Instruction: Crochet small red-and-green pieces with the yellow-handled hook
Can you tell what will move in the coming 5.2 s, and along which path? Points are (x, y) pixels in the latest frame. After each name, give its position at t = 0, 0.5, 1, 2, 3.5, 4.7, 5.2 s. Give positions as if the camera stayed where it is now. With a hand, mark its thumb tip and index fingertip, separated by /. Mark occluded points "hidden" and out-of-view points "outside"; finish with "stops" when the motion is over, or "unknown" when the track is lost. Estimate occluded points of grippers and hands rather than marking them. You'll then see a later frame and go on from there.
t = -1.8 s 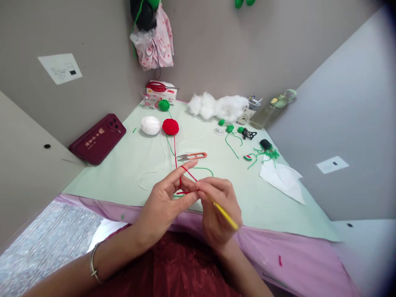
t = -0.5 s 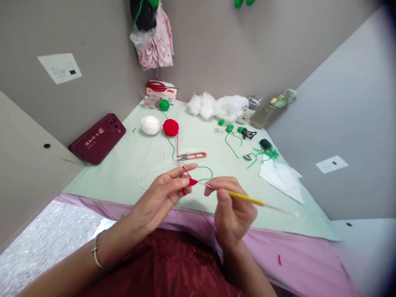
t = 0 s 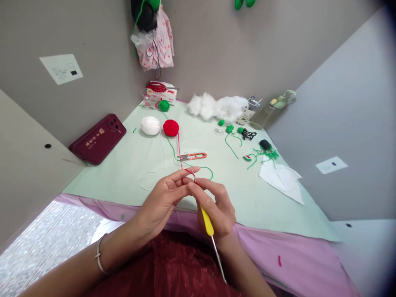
yellow-handled crochet hook: (207, 221) (239, 187) (235, 185) (209, 224) (226, 200) (248, 201) (236, 194)
left hand: (198, 182)/(199, 169) (196, 180)/(196, 166) (193, 180)/(195, 165) (197, 183)/(199, 168) (198, 181)/(195, 158) (199, 185)/(200, 164) (200, 184)/(202, 168)
right hand: (201, 191)/(190, 185) (216, 183)/(207, 184) (212, 182)/(203, 182) (200, 195)/(191, 188) (206, 185)/(199, 182) (215, 192)/(205, 187) (214, 185)/(205, 185)

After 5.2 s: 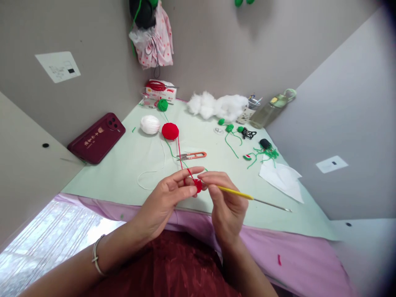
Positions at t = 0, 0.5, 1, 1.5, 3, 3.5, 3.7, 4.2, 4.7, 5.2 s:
yellow-handled crochet hook: (236, 193) (242, 197) (240, 196) (233, 196) (243, 186) (238, 186) (219, 213) (249, 215) (233, 191) (245, 195)
small red crochet piece: (197, 186) (191, 181) (191, 181) (197, 189) (194, 186) (192, 184) (197, 187) (199, 193) (198, 187) (193, 182)
left hand: (199, 183)/(202, 167) (194, 178)/(198, 168) (196, 179)/(200, 169) (200, 186)/(201, 165) (199, 181)/(200, 168) (196, 177)/(196, 160) (202, 182)/(197, 157) (200, 188)/(200, 163) (201, 185)/(203, 167) (198, 178)/(201, 168)
right hand: (214, 184)/(204, 184) (215, 186)/(207, 183) (213, 185)/(206, 181) (207, 185)/(201, 182) (219, 183)/(211, 183) (215, 182)/(206, 180) (203, 186)/(197, 180) (213, 199)/(205, 193) (211, 184)/(203, 184) (219, 185)/(212, 183)

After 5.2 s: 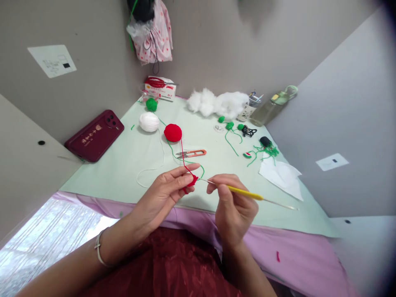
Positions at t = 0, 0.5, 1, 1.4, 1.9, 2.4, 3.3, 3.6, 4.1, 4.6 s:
yellow-handled crochet hook: (244, 193) (244, 190) (237, 185) (245, 256) (233, 193) (240, 192) (227, 189) (236, 183) (241, 202) (245, 198)
small red crochet piece: (192, 180) (191, 176) (198, 185) (203, 195) (197, 185) (192, 181) (199, 188) stops
left hand: (197, 176)/(200, 167) (196, 175)/(199, 165) (200, 182)/(203, 161) (200, 193)/(203, 165) (200, 183)/(202, 166) (196, 176)/(198, 165) (202, 184)/(202, 167) stops
right hand: (219, 183)/(211, 181) (218, 181)/(209, 178) (213, 179)/(206, 179) (210, 210)/(201, 200) (209, 182)/(201, 181) (216, 182)/(209, 179) (207, 180)/(200, 179) (214, 178)/(208, 177) (214, 191)/(206, 188) (217, 187)/(210, 186)

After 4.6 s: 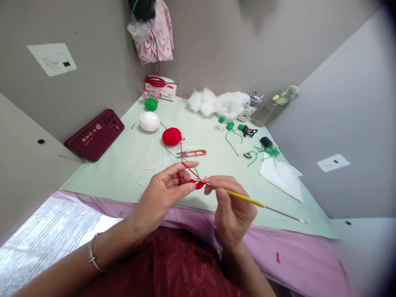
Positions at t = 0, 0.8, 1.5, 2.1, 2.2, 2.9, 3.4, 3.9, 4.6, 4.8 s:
yellow-handled crochet hook: (245, 199) (242, 198) (242, 203) (235, 213) (227, 218) (227, 233) (244, 192) (241, 191) (237, 191) (235, 193)
left hand: (198, 183)/(198, 164) (194, 175)/(197, 167) (198, 184)/(199, 170) (194, 185)/(198, 173) (195, 186)/(199, 172) (198, 185)/(196, 160) (198, 184)/(200, 165) (203, 188)/(204, 163) (202, 186)/(203, 165) (202, 187)/(203, 168)
right hand: (218, 187)/(210, 186) (216, 189)/(207, 189) (215, 192)/(206, 191) (208, 197)/(199, 193) (205, 198)/(197, 194) (205, 198)/(199, 192) (220, 185)/(213, 185) (218, 187)/(211, 186) (212, 186)/(206, 182) (210, 185)/(205, 182)

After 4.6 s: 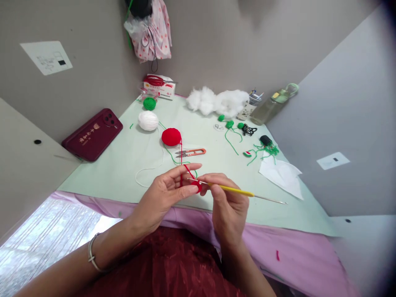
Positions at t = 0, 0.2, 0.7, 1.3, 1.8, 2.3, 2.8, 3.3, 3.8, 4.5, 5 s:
yellow-handled crochet hook: (236, 191) (234, 193) (228, 191) (229, 187) (217, 190) (222, 188) (223, 187) (235, 176) (232, 149) (221, 155) (198, 164)
small red crochet piece: (197, 187) (199, 190) (197, 191) (202, 185) (191, 186) (194, 179) (197, 178) (207, 172) (212, 143) (206, 153) (206, 148)
left hand: (200, 186)/(202, 165) (201, 187)/(202, 168) (199, 186)/(194, 158) (198, 185)/(196, 159) (189, 182)/(194, 169) (191, 181)/(192, 185) (192, 186)/(187, 196) (200, 174)/(194, 184) (181, 111)/(182, 119) (205, 129)/(191, 143) (213, 148)/(203, 151)
right hand: (210, 186)/(205, 181) (209, 185)/(204, 182) (204, 187)/(200, 185) (204, 181)/(206, 181) (189, 188)/(193, 189) (195, 183)/(198, 183) (197, 180)/(203, 181) (206, 169)/(213, 172) (213, 143)/(216, 144) (207, 150)/(207, 151) (207, 149)/(201, 150)

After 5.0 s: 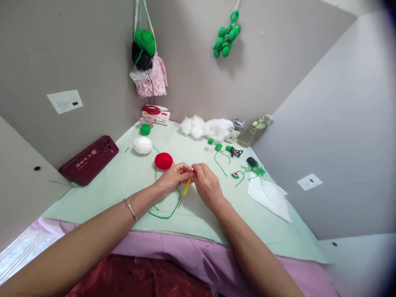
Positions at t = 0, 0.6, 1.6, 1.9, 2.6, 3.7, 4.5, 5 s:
yellow-handled crochet hook: (187, 187) (176, 184) (178, 182) (178, 185) (178, 184) (180, 188) (186, 189) (181, 192)
small red crochet piece: (194, 172) (185, 170) (188, 175) (187, 178) (187, 177) (189, 178) stops
left hand: (199, 173)/(191, 174) (190, 166)/(191, 167) (190, 168)/(192, 169) (191, 171)/(193, 168) (192, 166)/(190, 178) (194, 178)/(189, 178) (192, 180)/(191, 178) (193, 175)/(191, 177)

